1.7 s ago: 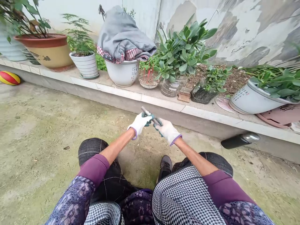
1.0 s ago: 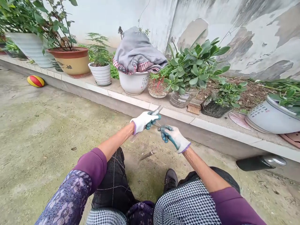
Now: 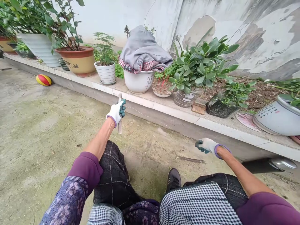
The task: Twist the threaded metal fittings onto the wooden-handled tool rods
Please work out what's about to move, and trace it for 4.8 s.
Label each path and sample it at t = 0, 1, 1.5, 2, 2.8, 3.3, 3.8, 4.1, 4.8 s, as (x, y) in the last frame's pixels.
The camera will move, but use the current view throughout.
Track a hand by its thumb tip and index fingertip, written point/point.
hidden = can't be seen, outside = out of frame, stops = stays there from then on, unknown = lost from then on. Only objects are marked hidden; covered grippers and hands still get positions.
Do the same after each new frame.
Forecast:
wooden rod wrapped with silver wire: (120, 113) (151, 126) (153, 132) (152, 127) (149, 120) (146, 129) (153, 124) (141, 116) (145, 122)
plain wooden rod: (191, 160) (191, 160) (191, 160) (191, 160) (187, 160) (171, 156) stops
left hand: (126, 101)/(125, 103) (163, 118)/(163, 123) (159, 121)/(157, 125) unknown
right hand: (196, 148)/(197, 148) (162, 126)/(162, 128) (171, 128)/(170, 130) (166, 132)/(167, 133) (170, 127)/(167, 128) (166, 137)/(167, 137) (170, 132)/(167, 133) (168, 138)/(166, 139) (168, 133)/(165, 132)

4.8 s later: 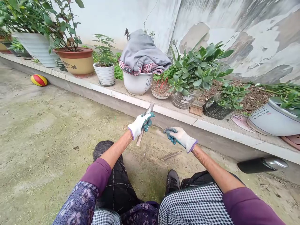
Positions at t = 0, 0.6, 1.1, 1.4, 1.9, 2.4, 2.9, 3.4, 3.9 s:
wooden rod wrapped with silver wire: (145, 123) (148, 125) (148, 126) (148, 126) (149, 126) (149, 126) (148, 128) (153, 125) (152, 137)
left hand: (153, 115)/(154, 117) (157, 123)/(155, 123) (157, 126)/(156, 123) (158, 126)/(157, 123) (159, 125)/(157, 125) (157, 126)/(156, 124) (154, 132)/(154, 129) (162, 130)/(161, 126) (157, 141)/(158, 140)
right hand: (168, 134)/(165, 134) (165, 144)/(162, 145) (166, 145)/(163, 146) (166, 145)/(164, 146) (168, 145)/(165, 147) (167, 144)/(165, 146) (173, 129)/(169, 131) (170, 131)/(166, 132) unknown

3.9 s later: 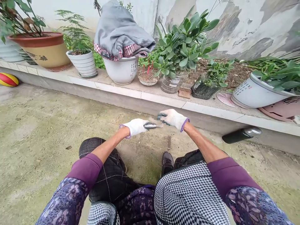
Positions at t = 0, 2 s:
wooden rod wrapped with silver wire: (142, 126) (125, 104)
left hand: (147, 130)/(148, 128) (135, 105)/(135, 102)

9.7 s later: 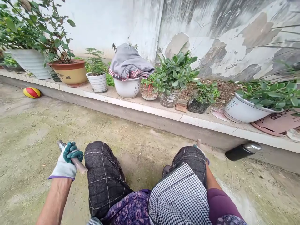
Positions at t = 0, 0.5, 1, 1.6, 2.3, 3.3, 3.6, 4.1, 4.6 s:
wooden rod wrapped with silver wire: (72, 157) (75, 151) (107, 127) (128, 122) (143, 129) (136, 125) (137, 132) (133, 128) (131, 126)
plain wooden rod: hidden hidden hidden hidden (168, 139) (162, 137) (160, 136) hidden hidden
left hand: (72, 144)/(70, 144) (76, 138)/(75, 139) (116, 118)/(113, 120) (136, 114)/(136, 118) (147, 134)/(147, 131) (141, 125)/(141, 127) (141, 133)/(142, 134) (138, 128)/(139, 129) (136, 124)/(136, 125)

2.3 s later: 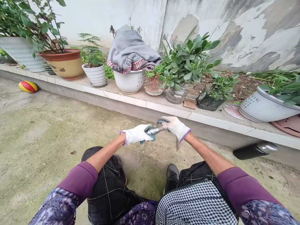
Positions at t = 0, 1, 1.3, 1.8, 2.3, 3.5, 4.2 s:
wooden rod wrapped with silver wire: (148, 133) (139, 127) (141, 134) (136, 129) (134, 127) hidden (140, 130)
plain wooden rod: (178, 144) (169, 140) (167, 140) hidden hidden (157, 147) (153, 151)
left hand: (153, 139)/(153, 135) (146, 127)/(145, 128) (145, 135)/(146, 135) (141, 130)/(142, 130) (139, 126)/(140, 125) unknown
right hand: (161, 124)/(157, 125) (151, 135)/(150, 137) (158, 124)/(158, 125) (154, 127)/(154, 128) (149, 134)/(149, 133) (152, 125)/(151, 126) (152, 128)/(151, 129)

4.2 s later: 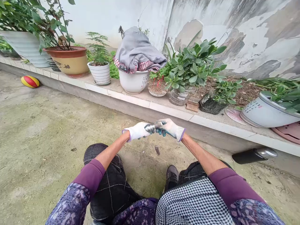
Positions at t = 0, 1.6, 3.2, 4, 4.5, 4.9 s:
wooden rod wrapped with silver wire: (144, 129) (143, 121) (136, 154) (145, 146) (153, 138) (153, 138)
plain wooden rod: (157, 150) hidden (173, 170) (168, 134) (152, 126) (140, 115)
left hand: (150, 134)/(150, 133) (152, 122)/(153, 119) (133, 137)/(131, 142) unknown
right hand: (156, 127)/(155, 128) (141, 135)/(143, 130) (159, 164)/(164, 165) (166, 117)/(168, 120) unknown

